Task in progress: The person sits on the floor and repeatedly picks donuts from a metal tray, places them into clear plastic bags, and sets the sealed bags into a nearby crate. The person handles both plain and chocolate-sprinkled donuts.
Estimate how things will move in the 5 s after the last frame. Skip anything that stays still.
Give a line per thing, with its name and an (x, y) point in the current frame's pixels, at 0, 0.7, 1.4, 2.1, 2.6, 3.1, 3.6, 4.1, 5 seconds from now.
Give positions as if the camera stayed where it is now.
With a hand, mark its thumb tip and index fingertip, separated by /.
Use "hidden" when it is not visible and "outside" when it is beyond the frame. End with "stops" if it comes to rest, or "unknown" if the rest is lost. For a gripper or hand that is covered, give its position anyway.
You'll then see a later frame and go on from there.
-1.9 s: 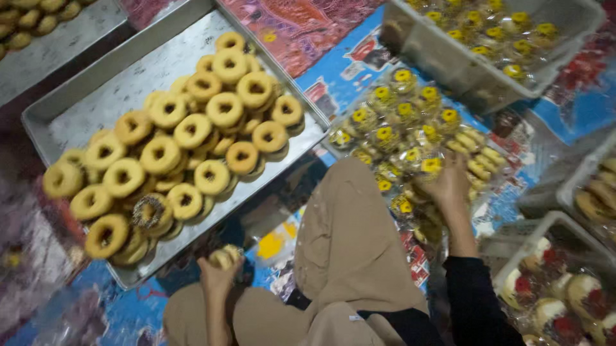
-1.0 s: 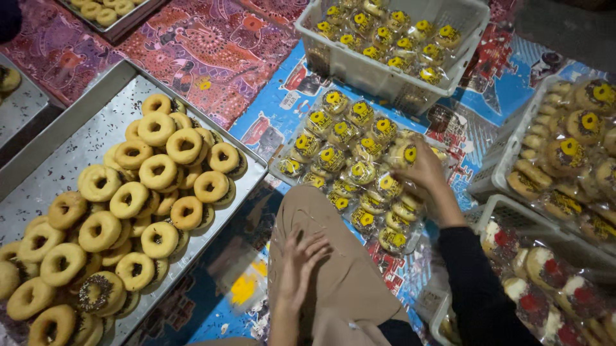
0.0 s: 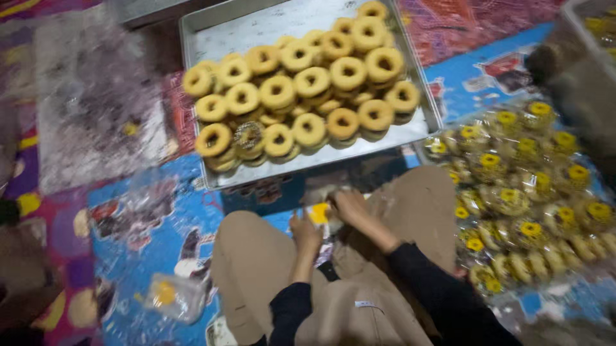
chocolate-sprinkled donut: (248, 137) (248, 137) (255, 129) (248, 210) (256, 201) (255, 203) (197, 230) (276, 259) (245, 262)
clear plastic bag with yellow label: (319, 212) (313, 204) (223, 210) (211, 217) (220, 214) (221, 216) (170, 248) (266, 267) (243, 256)
left hand: (323, 224)/(301, 207) (305, 203)/(300, 202) (203, 212)/(212, 204) (191, 223)/(198, 190) (207, 214)/(215, 186) (217, 217)/(206, 192) (199, 234)/(192, 203) (236, 237)/(248, 211) (218, 225)/(221, 224)
right hand: (333, 208)/(333, 202) (321, 193)/(321, 190) (249, 151)/(253, 112) (245, 229)/(252, 178) (263, 222)/(277, 172) (261, 223)/(269, 173) (242, 220)/(222, 203) (265, 246)/(223, 227) (273, 239)/(260, 213)

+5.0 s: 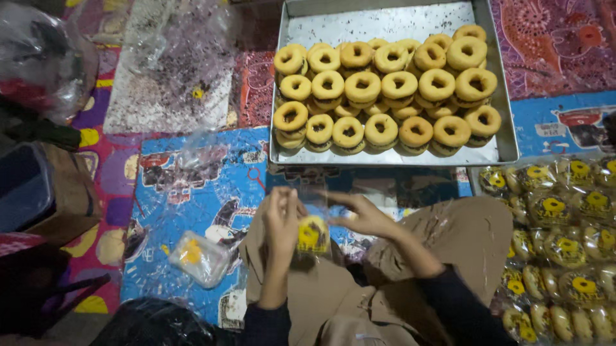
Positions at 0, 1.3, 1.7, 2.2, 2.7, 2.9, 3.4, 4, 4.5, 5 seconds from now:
chocolate-sprinkled donut: (311, 235) hidden (335, 194) (335, 194) (335, 194) (335, 194) (335, 194) (335, 194) (335, 194) hidden
golden ring donut: (291, 116) (291, 116) (281, 112) (309, 194) (349, 237) (377, 253) (332, 247) (310, 240) (300, 216) (327, 188)
clear plastic bag with yellow label: (310, 229) hidden (335, 194) (335, 194) (335, 194) (335, 194) (335, 194) (335, 194) (335, 194) hidden
clear plastic bag with yellow label: hidden (350, 185) (249, 192) (301, 188) (350, 225) (372, 237) (338, 240) (316, 237) (300, 218) (327, 189)
left hand: (293, 194)/(295, 194) (334, 203)/(322, 190) (227, 191)/(237, 183) (276, 191)/(288, 165) (314, 198)/(325, 186) (351, 229)/(345, 224) (327, 264)/(328, 242) (297, 249)/(297, 246) (287, 216)/(281, 221) (324, 196)/(319, 198)
right hand: (334, 223)/(327, 196) (341, 222)/(347, 190) (296, 117)/(288, 106) (329, 211)/(347, 170) (348, 233)/(329, 194) (384, 221)/(365, 193) (406, 205)/(410, 200) (412, 188)/(404, 167) (320, 218)/(320, 225) (374, 208)/(377, 198)

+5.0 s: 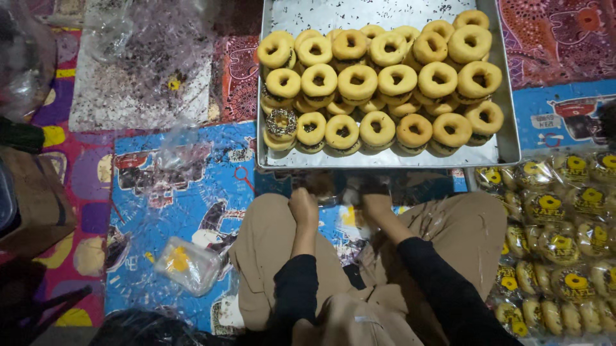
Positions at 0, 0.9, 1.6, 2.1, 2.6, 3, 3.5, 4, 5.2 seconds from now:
golden ring donut: (316, 185) (322, 190) (322, 190) (322, 190) (322, 190) (322, 190) (337, 200) (349, 203) outside
chocolate-sprinkled donut: (280, 123) (284, 111) (311, 210) (306, 239) (301, 269) (290, 224) (446, 232) outside outside
clear plastic bag with yellow label: (316, 185) (322, 190) (322, 190) (322, 190) (322, 190) (322, 190) (337, 200) (349, 203) outside
clear plastic bag with yellow label: (352, 210) (247, 183) (294, 194) (362, 249) (301, 259) (290, 224) (444, 231) outside outside
left hand: (313, 191)/(308, 193) (228, 189)/(238, 180) (300, 199)/(291, 166) (358, 263)/(353, 257) (288, 226)/(286, 225) (273, 224)/(269, 231) (343, 202)/(330, 192) (346, 212)/(323, 203) (348, 201)/(361, 207)
right hand: (365, 201)/(367, 191) (284, 130)/(297, 94) (324, 222)/(357, 176) (385, 253)/(372, 242) (390, 228)/(384, 206) (302, 221)/(303, 228) (441, 242)/(459, 219) outside outside

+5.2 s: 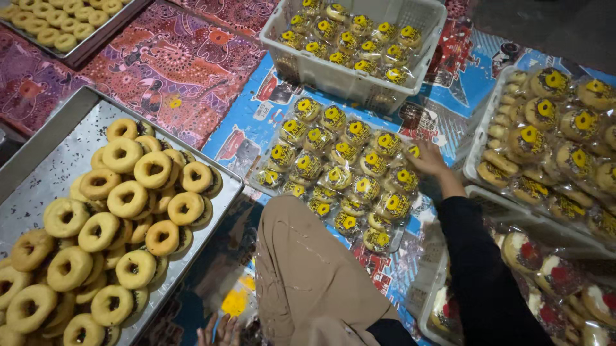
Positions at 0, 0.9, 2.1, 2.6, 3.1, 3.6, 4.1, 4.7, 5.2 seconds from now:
golden ring donut: (112, 305) (112, 305) (106, 309) outside outside outside outside outside (174, 334)
clear plastic bag with yellow label: hidden (221, 300) outside outside outside outside outside outside (173, 335)
left hand: (195, 319)/(214, 303) (239, 301)/(210, 310) outside outside outside outside outside outside (171, 340)/(169, 344)
right hand: (402, 155)/(411, 136) (210, 288)/(204, 282) outside/(63, 312) outside outside outside outside outside (214, 282)/(203, 276)

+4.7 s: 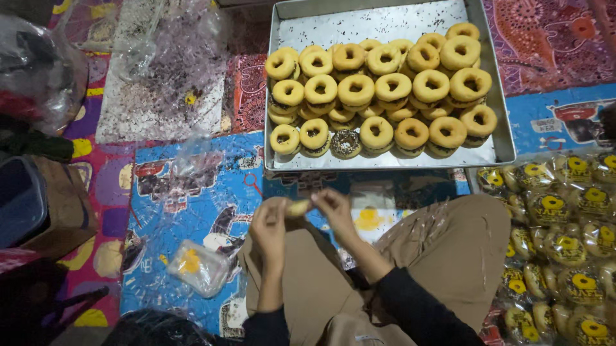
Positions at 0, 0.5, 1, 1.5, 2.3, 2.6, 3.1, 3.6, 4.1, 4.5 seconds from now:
golden ring donut: (299, 208) (320, 196) (334, 199) (334, 199) (334, 199) (334, 199) (334, 199) (334, 199) hidden hidden
golden ring donut: (376, 133) (376, 133) (376, 133) (378, 143) (355, 220) (346, 233) (325, 262) (300, 237) (331, 192) (332, 195)
clear plastic bag with yellow label: (299, 208) (320, 196) (334, 199) (334, 199) (334, 199) (334, 199) (334, 199) (334, 199) hidden hidden
clear plastic bag with yellow label: hidden (362, 215) (389, 193) (292, 188) (352, 229) (401, 278) (330, 271) (300, 240) (331, 191) (332, 195)
clear plastic bag with yellow label: hidden hidden hidden hidden hidden hidden hidden hidden (363, 214) (413, 198)
left hand: (282, 203)/(278, 204) (322, 198)/(318, 198) (364, 232)/(350, 203) (274, 180)/(285, 172) (327, 203)/(323, 188) (366, 246)/(364, 242) (308, 219)/(309, 218) (286, 239)/(283, 247) (332, 198)/(319, 192) (424, 234)/(425, 227)
right hand: (313, 202)/(311, 207) (369, 201)/(369, 190) (375, 239)/(374, 219) (366, 154)/(388, 116) (358, 239)/(345, 205) (390, 240)/(381, 223) (395, 214)/(397, 193) (333, 232)/(331, 242) (367, 201)/(368, 196) (397, 236)/(400, 226)

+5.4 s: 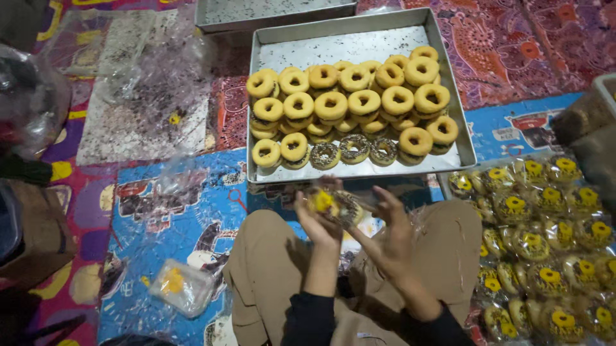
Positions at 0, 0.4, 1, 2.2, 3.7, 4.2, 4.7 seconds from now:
golden ring donut: (310, 200) (310, 200) (310, 200) (314, 207) (554, 185) hidden hidden
browned ring donut: (343, 209) (340, 213) (342, 215) (432, 216) hidden hidden hidden
clear plastic bag with yellow label: (310, 200) (310, 200) (310, 200) (314, 207) (554, 185) hidden hidden
clear plastic bag with yellow label: (324, 203) (335, 212) (349, 214) (432, 216) hidden hidden hidden
left hand: (297, 192)/(312, 182) (318, 203)/(303, 189) (332, 237)/(330, 225) (344, 216)/(333, 208) (371, 206)/(383, 207) (318, 217)/(330, 217) (307, 238)/(313, 236)
right hand: (349, 221)/(376, 181) (341, 230)/(333, 196) (348, 222)/(343, 210) (428, 222)/(437, 206) (542, 175)/(567, 174) (586, 162)/(610, 166) (351, 214)/(352, 205)

